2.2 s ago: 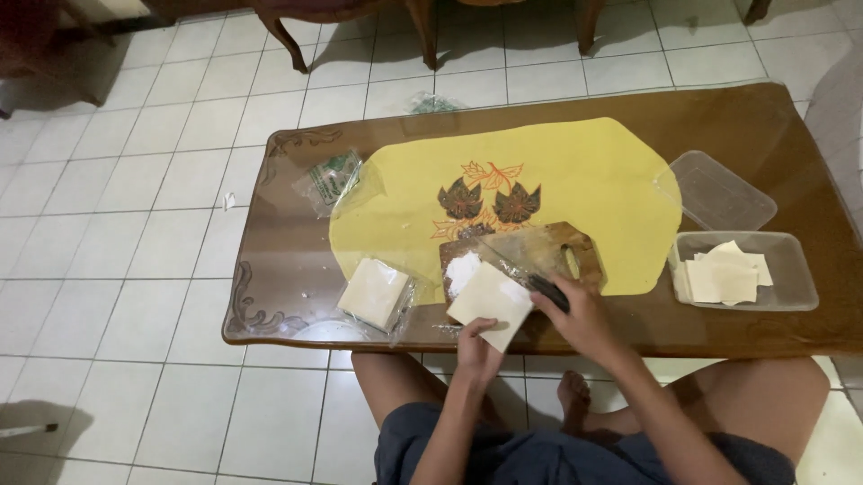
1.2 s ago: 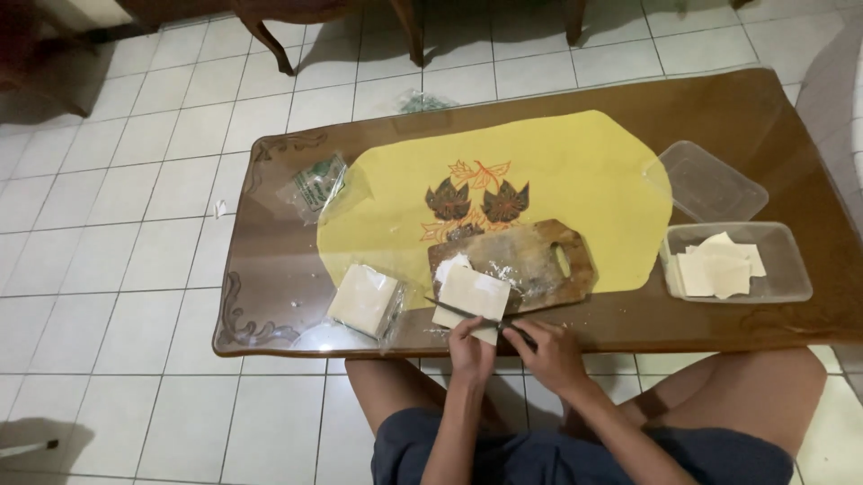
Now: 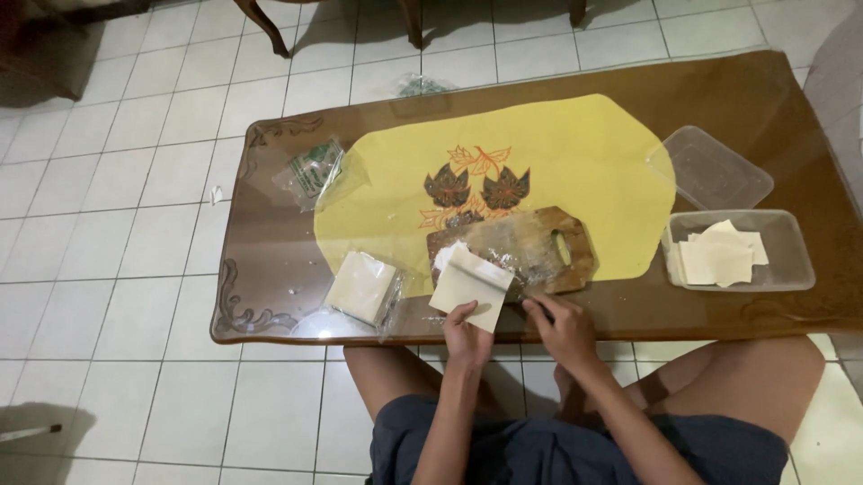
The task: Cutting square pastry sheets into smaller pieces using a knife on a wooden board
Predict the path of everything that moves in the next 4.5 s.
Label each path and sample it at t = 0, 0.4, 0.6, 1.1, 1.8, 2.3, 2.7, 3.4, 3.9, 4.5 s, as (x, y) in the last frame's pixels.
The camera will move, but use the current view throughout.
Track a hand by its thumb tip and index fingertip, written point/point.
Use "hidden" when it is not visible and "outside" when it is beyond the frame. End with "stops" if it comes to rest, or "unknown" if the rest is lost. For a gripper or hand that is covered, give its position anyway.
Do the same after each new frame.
right hand: (524, 302)/(529, 302) (523, 303)/(527, 302) (526, 298)/(530, 297) (525, 301)/(530, 298) (533, 295)/(534, 294) (527, 295)/(532, 293) (520, 306)/(524, 303) (536, 290)/(539, 289) (533, 301)/(536, 300) (541, 295)/(541, 293)

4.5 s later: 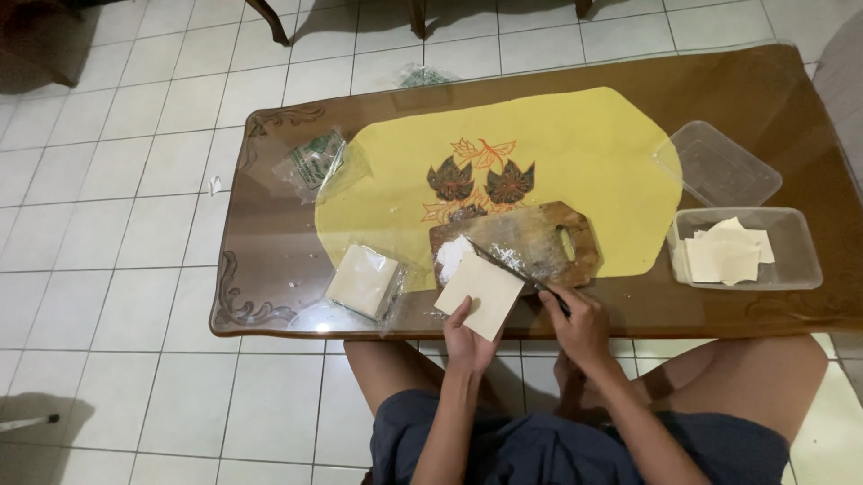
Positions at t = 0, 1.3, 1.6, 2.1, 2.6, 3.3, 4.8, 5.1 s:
black-handled knife: (520, 276) (522, 285) (521, 285) (509, 294) (508, 296) (511, 293) (516, 287) (519, 289)
left hand: (467, 297)/(481, 285) (476, 285)/(487, 269) (474, 292)/(483, 276) (475, 293)/(477, 267) (475, 286)/(478, 257) (482, 298)/(478, 273) (484, 307)/(484, 290) (484, 307)/(481, 289)
right hand: (544, 290)/(544, 288) (538, 299)/(540, 300) (538, 295)/(537, 299) (527, 308)/(529, 306) (532, 312)/(527, 311) (527, 306)/(527, 306) (528, 299)/(530, 295) (530, 300)/(534, 298)

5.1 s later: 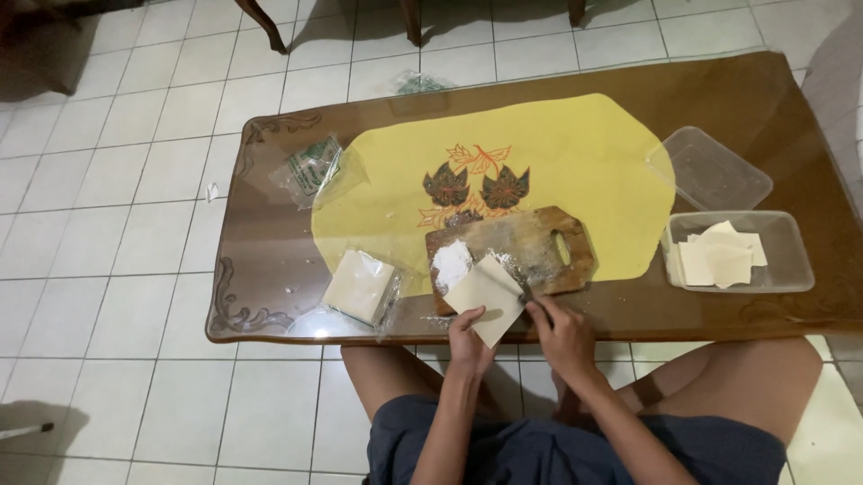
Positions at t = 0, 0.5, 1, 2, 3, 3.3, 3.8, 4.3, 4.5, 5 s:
black-handled knife: (518, 292) (516, 299) (521, 288) (495, 310) (529, 286) (547, 244) (499, 318) (518, 316) (523, 297) (501, 303)
stack of square pastry sheets: (484, 300) (483, 298) (481, 295) (480, 297) (479, 293) (495, 292) (502, 283) (496, 292) (495, 287) (488, 289)
left hand: (482, 310)/(480, 293) (477, 305)/(475, 285) (477, 306)/(475, 284) (474, 296)/(477, 272) (469, 303)/(468, 282) (486, 298)/(486, 280) (450, 267)/(482, 249) (472, 293)/(492, 247) (479, 295)/(485, 261) (476, 300)/(480, 272)
right hand: (529, 303)/(532, 302) (527, 310)/(527, 307) (537, 304)/(532, 305) (513, 318)/(514, 314) (541, 297)/(536, 302) (521, 299)/(542, 296) (510, 319)/(512, 318) (532, 333)/(535, 331) (539, 311)/(543, 312) (517, 316)/(523, 308)

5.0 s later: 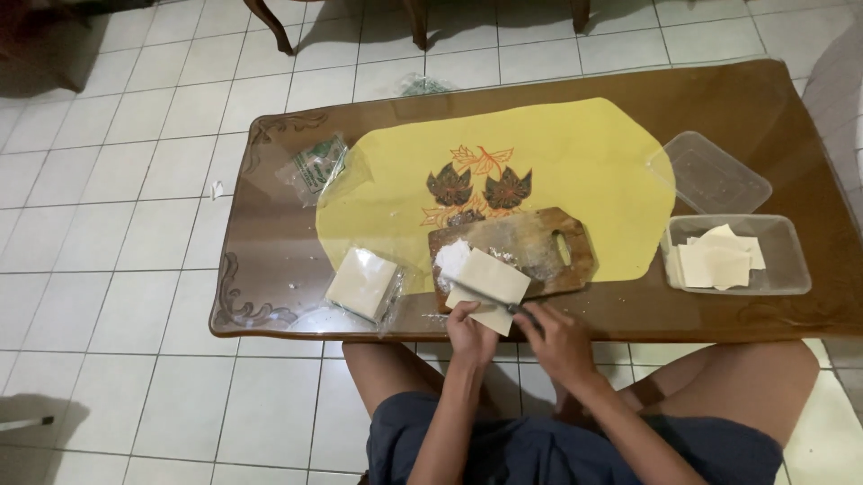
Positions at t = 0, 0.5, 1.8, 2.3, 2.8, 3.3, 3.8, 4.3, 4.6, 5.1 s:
black-handled knife: (500, 303) (480, 309) (514, 292) (526, 281) (515, 296) (555, 217) (510, 232) (513, 279) (511, 284) (506, 284)
stack of square pastry sheets: (487, 290) (482, 294) (480, 299) (478, 296) (477, 289) (505, 273) (506, 288) (478, 281) (475, 287) (476, 288)
left hand: (475, 300)/(480, 273) (471, 306)/(479, 281) (465, 304)/(474, 284) (461, 296)/(472, 276) (461, 295)/(467, 275) (477, 297)/(479, 259) (489, 294)/(498, 275) (471, 294)/(467, 268) (471, 301)/(465, 274) (473, 304)/(472, 278)
right hand: (515, 316)/(521, 308) (500, 324)/(507, 316) (522, 305)/(528, 299) (537, 298)/(543, 293) (527, 310)/(533, 308) (531, 270)/(547, 270) (522, 274)/(535, 270) (542, 297)/(546, 295) (534, 300)/(538, 295) (528, 298)/(531, 299)

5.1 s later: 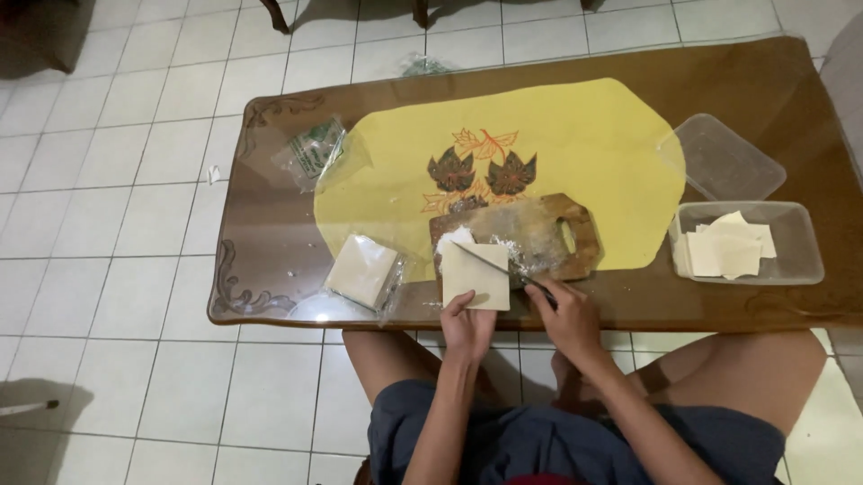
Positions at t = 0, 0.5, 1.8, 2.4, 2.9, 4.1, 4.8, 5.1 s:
black-handled knife: (507, 272) (514, 272) (550, 264) (532, 267) (548, 265) (506, 271) (500, 263) (489, 258)
stack of square pastry sheets: (476, 276) (475, 278) (406, 301) (417, 300) (429, 304) (448, 309) stops
left hand: (473, 292)/(472, 266) (473, 295)/(470, 268) (387, 319)/(393, 291) (400, 316)/(409, 290) (409, 320)/(420, 293) (426, 323)/(443, 296) stops
right hand: (529, 287)/(532, 287) (526, 281)/(534, 280) (555, 317)/(560, 281) (535, 316)/(541, 282) (557, 316)/(560, 283) (511, 325)/(519, 288) (508, 310)/(516, 276) (499, 309)/(502, 273)

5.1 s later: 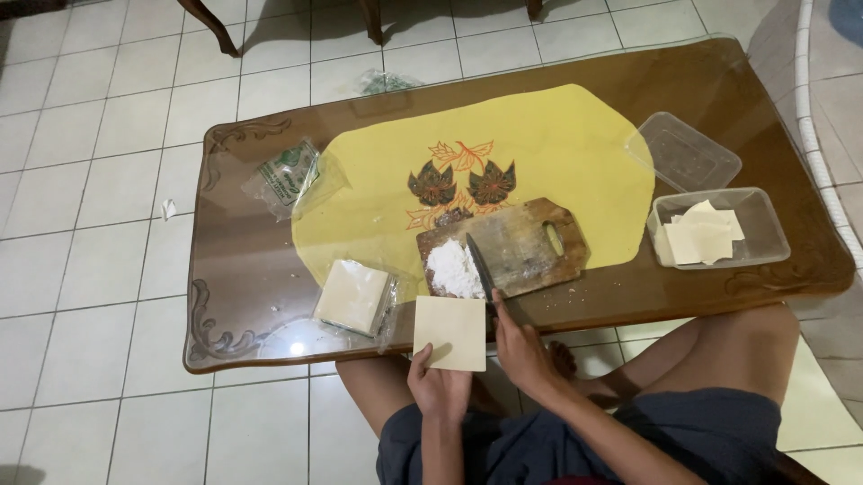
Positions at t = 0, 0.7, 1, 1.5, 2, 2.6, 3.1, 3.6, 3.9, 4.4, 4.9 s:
black-handled knife: (484, 276) (492, 274) (512, 268) (514, 269) (544, 258) (581, 254) (535, 267) (521, 259) stops
stack of square pastry sheets: (450, 334) (448, 334) (447, 334) (442, 332) (404, 310) (519, 254) stops
left hand: (431, 349)/(442, 320) (430, 350)/(440, 321) (428, 350)/(438, 320) (445, 350)/(439, 330) (411, 322)/(396, 315) (502, 258)/(490, 213) (522, 295)/(523, 265) (505, 303)/(517, 271) (515, 296)/(515, 264) (512, 277)/(507, 248) (506, 274)/(511, 246)
right hand: (500, 326)/(499, 290) (503, 325)/(508, 287) (523, 322)/(527, 282) (526, 329)/(531, 288) (552, 309)/(558, 271) (586, 300)/(589, 270) (551, 311)/(544, 276) (542, 304)/(533, 277) (537, 306)/(530, 273) (534, 313)/(534, 277) (535, 318)/(534, 281)

